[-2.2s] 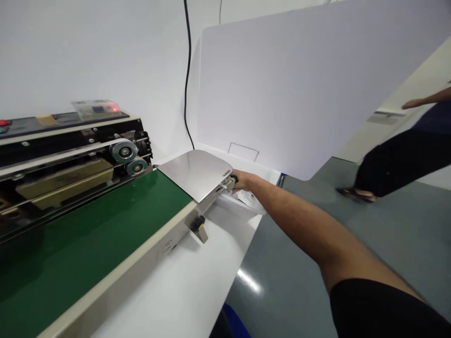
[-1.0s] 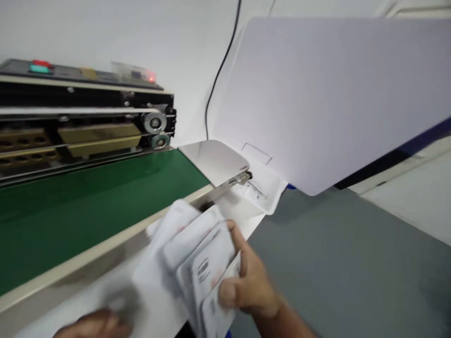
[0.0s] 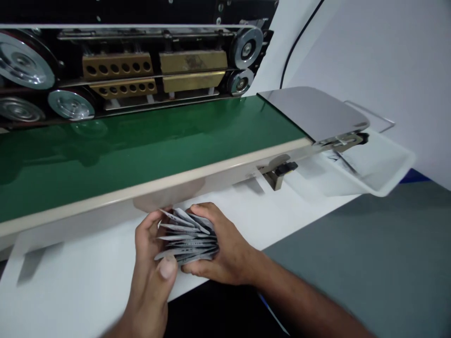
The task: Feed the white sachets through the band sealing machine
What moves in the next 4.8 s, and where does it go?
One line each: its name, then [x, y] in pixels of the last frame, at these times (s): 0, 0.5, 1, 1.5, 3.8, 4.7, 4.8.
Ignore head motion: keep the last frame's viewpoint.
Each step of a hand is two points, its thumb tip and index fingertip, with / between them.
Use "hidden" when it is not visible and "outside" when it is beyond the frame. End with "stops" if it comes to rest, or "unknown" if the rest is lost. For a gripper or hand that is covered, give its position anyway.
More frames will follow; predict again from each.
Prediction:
stack of white sachets: [187, 237] [200, 259] [196, 244] [199, 248] [200, 252] [193, 257] [192, 257]
white sachet with red print: hidden hidden [197, 248] [203, 246] [248, 82] [195, 87] [195, 87]
left hand: [165, 246]/[160, 213] [184, 239]/[184, 219] [200, 244]/[183, 214] [203, 245]/[189, 221] [202, 245]/[181, 219] [204, 243]/[178, 215] [204, 243]/[179, 215]
right hand: [185, 268]/[190, 209] [206, 279]/[208, 205] [200, 237]/[206, 200] [217, 239]/[228, 229] [276, 71]/[293, 53] [234, 241]/[249, 233] [239, 244]/[248, 231]

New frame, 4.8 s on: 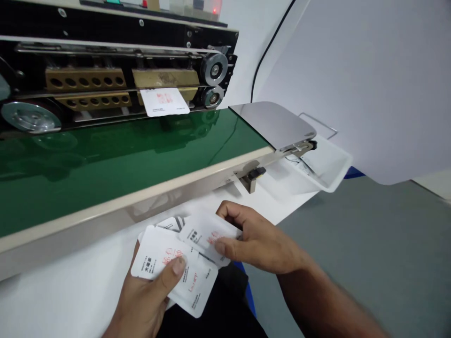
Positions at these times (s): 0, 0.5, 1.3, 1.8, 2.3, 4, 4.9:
stack of white sachets: [173, 266] [172, 266] hidden hidden [181, 267] [178, 266] [167, 254]
white sachet with red print: [210, 237] [214, 216] [303, 161] [242, 90] [215, 78] stops
white sachet with red print: [161, 255] [162, 260] hidden hidden [167, 259] [238, 238] [219, 98]
right hand: [215, 246]/[223, 232] [219, 225]/[220, 212] [296, 173]/[292, 150] [241, 95]/[242, 88] [197, 238]/[210, 181] [242, 201]/[237, 214] [228, 83]/[239, 77]

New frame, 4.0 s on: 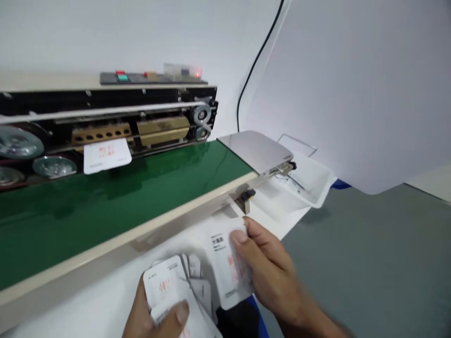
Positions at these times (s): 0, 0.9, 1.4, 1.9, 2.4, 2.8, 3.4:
stack of white sachets: [178, 299] [167, 285] [160, 276] [169, 284] [174, 287] [173, 285] [172, 283]
white sachet with red print: [231, 261] [206, 132] [186, 137] stops
white sachet with red print: hidden hidden [174, 286] [194, 250] [225, 241] [242, 136] [197, 134]
right hand: [230, 225]/[229, 237] [211, 123]/[219, 118] [175, 297]/[177, 247] [195, 242]/[196, 242] [227, 222]/[227, 228] [245, 136]/[245, 129] [205, 176]/[211, 163]

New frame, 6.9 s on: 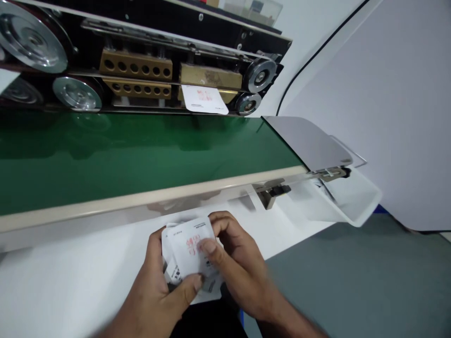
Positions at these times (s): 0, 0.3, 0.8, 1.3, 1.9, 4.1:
white sachet with red print: [194, 246] [197, 243] [208, 236] [235, 253] [211, 242] [273, 96]
left hand: [202, 264]/[179, 231] [200, 257]/[178, 235] [199, 255]/[179, 238] [194, 254]/[179, 234] [193, 253]/[175, 240] [194, 258]/[178, 234]
right hand: [209, 238]/[212, 242] [209, 241]/[216, 233] [217, 234]/[214, 236] [235, 240]/[234, 231] [218, 232]/[212, 240] [200, 264]/[211, 214]

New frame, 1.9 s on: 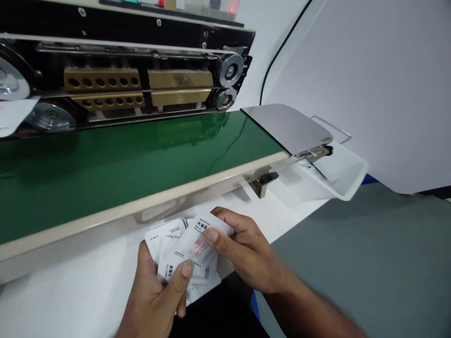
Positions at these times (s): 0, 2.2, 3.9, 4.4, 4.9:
stack of white sachets: [180, 261] [184, 265] hidden [178, 267] [181, 277]
white sachet with red print: [204, 238] [232, 90] stops
white sachet with red print: hidden [189, 267] [260, 95] [226, 90] [226, 90]
white sachet with red print: hidden hidden hidden [172, 257] [183, 255]
right hand: [208, 228]/[206, 237] [189, 262]/[194, 212] [262, 102]/[261, 91] [220, 183]/[231, 166] [190, 244]/[194, 217]

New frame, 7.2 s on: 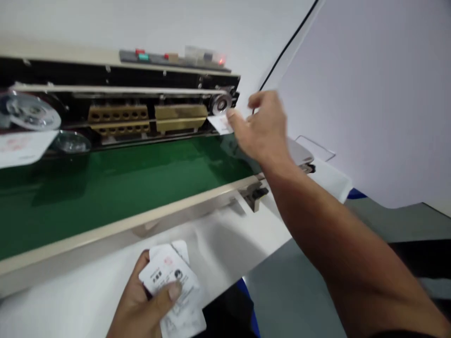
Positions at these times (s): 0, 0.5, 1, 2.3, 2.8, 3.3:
stack of white sachets: [173, 289] [174, 291] [171, 286] [179, 288] [178, 280] [177, 272]
white sachet with red print: [169, 279] [175, 255] [185, 268] [200, 251] [217, 172] [228, 120]
left hand: [182, 272]/[163, 253] [153, 255]/[157, 241] [165, 255]/[159, 243] [193, 273]/[176, 258] unknown
right hand: [233, 119]/[247, 111] [180, 267]/[180, 228] [200, 279]/[196, 262] [200, 240]/[196, 245] unknown

